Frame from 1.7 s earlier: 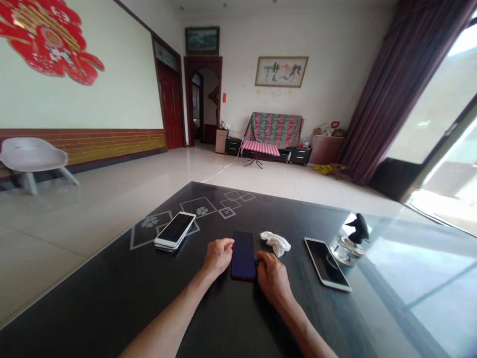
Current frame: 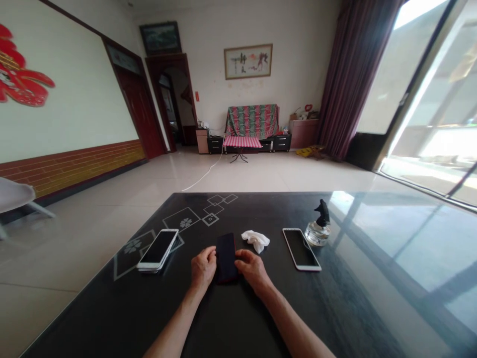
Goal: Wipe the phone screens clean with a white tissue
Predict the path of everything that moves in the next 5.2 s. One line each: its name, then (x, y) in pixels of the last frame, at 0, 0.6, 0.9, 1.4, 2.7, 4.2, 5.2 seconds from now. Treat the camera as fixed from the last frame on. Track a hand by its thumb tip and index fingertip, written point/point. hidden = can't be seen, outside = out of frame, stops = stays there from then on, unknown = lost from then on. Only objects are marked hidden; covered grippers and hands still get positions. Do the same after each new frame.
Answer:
dark blue phone with red edge: (226, 258) (226, 256) (226, 257) (278, 247) (300, 247) (296, 245) (296, 245)
left hand: (212, 252)/(217, 249) (213, 252)/(216, 245) (214, 253)/(213, 245) (261, 240)/(262, 232) (286, 243)/(289, 238) (201, 232)/(205, 224) (162, 260)/(155, 242)
right hand: (237, 262)/(234, 256) (237, 265)/(237, 261) (237, 265)/(235, 258) (291, 255)/(288, 248) (316, 253)/(309, 252) (240, 262)/(235, 256) (176, 235)/(174, 227)

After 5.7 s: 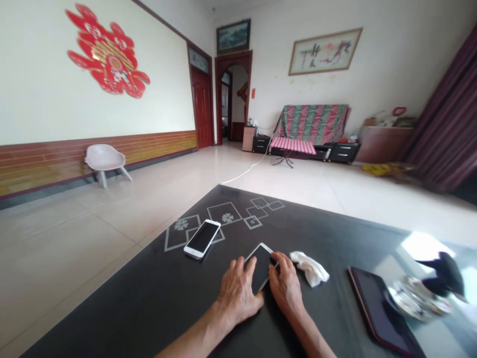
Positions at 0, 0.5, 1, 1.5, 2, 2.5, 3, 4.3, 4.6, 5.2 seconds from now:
white smartphone: (257, 270) (265, 281) (272, 286) (290, 289) (292, 291) (294, 289) stops
crumpled white tissue: (310, 267) (310, 267) (303, 263) (317, 261) (303, 265) (297, 262) (297, 263) (292, 269) (291, 255) (288, 267)
left hand: (256, 290)/(254, 257) (271, 306)/(263, 272) (277, 314)/(268, 275) (301, 319)/(284, 273) (306, 334)/(286, 277) (303, 330)/(285, 276) (294, 320)/(294, 305) (281, 304)/(282, 315) (281, 303)/(282, 313) (282, 304)/(278, 313)
right hand: (272, 266)/(271, 256) (281, 277)/(275, 266) (311, 271)/(309, 262) (322, 267)/(320, 262) (312, 273)/(307, 263) (305, 273)/(299, 267) (306, 272)/(299, 267) (300, 277)/(295, 277) (297, 259)/(294, 261) (295, 274)/(289, 275)

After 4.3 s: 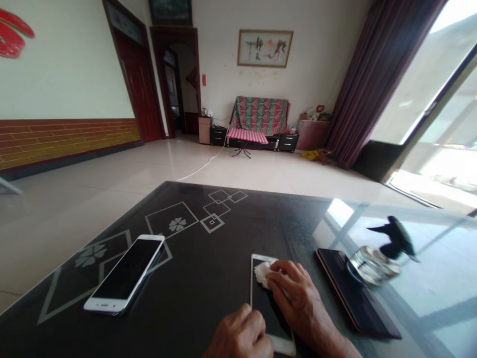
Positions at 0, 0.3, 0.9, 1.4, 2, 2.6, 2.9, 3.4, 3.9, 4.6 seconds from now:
white smartphone: (271, 301) (270, 300) (269, 299) (270, 302) (271, 301) (269, 295) (269, 292) (268, 286) stops
crumpled white tissue: (263, 273) (260, 254) (259, 272) (254, 262) (252, 258) (259, 292) (252, 257) (253, 249) (261, 289) (253, 266)
left hand: (256, 333)/(259, 353) (255, 333)/(258, 351) (256, 331)/(253, 349) (261, 336)/(251, 355) (258, 337)/(250, 353) (260, 355)/(250, 355) (255, 327)/(254, 339) (253, 313)/(254, 325) (257, 315)/(255, 325) (257, 313)/(253, 324)
right hand: (273, 282)/(268, 282) (267, 258)/(263, 261) (268, 280)/(261, 283) (261, 268)/(256, 269) (257, 262)/(253, 266) (267, 299)/(260, 304) (258, 262)/(254, 267) (259, 255)/(254, 257) (268, 296)/(262, 300) (261, 274)/(253, 276)

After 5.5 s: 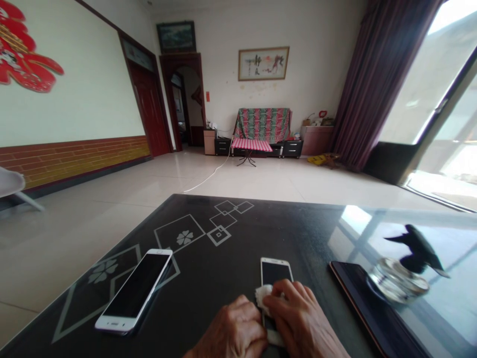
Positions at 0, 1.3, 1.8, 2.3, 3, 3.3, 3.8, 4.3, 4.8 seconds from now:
crumpled white tissue: (264, 296) hidden (279, 301) (288, 336) (278, 322) (276, 317) (269, 318) (286, 302) (270, 303)

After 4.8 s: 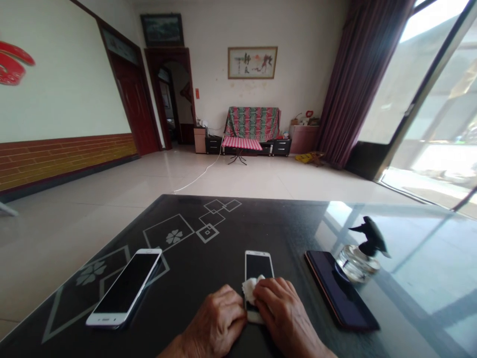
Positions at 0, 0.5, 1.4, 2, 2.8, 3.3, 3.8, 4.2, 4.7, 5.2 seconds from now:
white smartphone: (261, 284) (261, 286) (262, 285) (261, 286) (264, 287) (266, 296) stops
crumpled white tissue: (251, 289) (263, 276) (245, 278) (245, 276) (258, 260) (258, 264) (256, 263) (257, 262) (254, 263) (251, 267)
left hand: (247, 314)/(246, 327) (247, 314)/(248, 325) (248, 315)/(246, 326) (247, 316)/(246, 327) (251, 319)/(253, 322) (254, 337)/(256, 321) (247, 322)/(257, 311) (246, 307)/(255, 296) (247, 299)/(252, 300) (246, 298)/(253, 301)
right hand: (258, 299)/(254, 304) (277, 288)/(263, 283) (256, 283)/(250, 292) (254, 281)/(247, 287) (267, 264)/(260, 263) (267, 267)/(260, 266) (265, 269)/(259, 267) (265, 268)/(259, 267) (262, 267)/(256, 273) (257, 269)/(252, 275)

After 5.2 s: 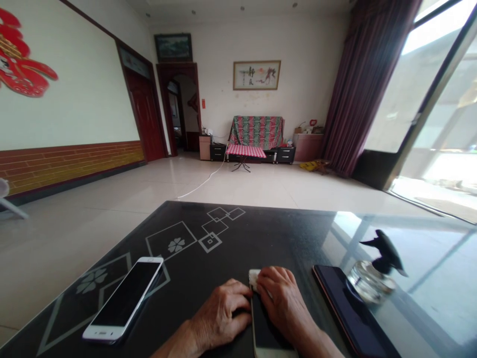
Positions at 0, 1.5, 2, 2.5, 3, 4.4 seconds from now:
crumpled white tissue: (255, 281) (253, 282) (250, 279) (255, 279) (262, 286) (267, 297)
right hand: (261, 283)/(256, 290) (268, 297)/(249, 291) (266, 299)/(251, 298) (269, 289)/(257, 291) (277, 294)/(264, 294) (285, 307)/(272, 309)

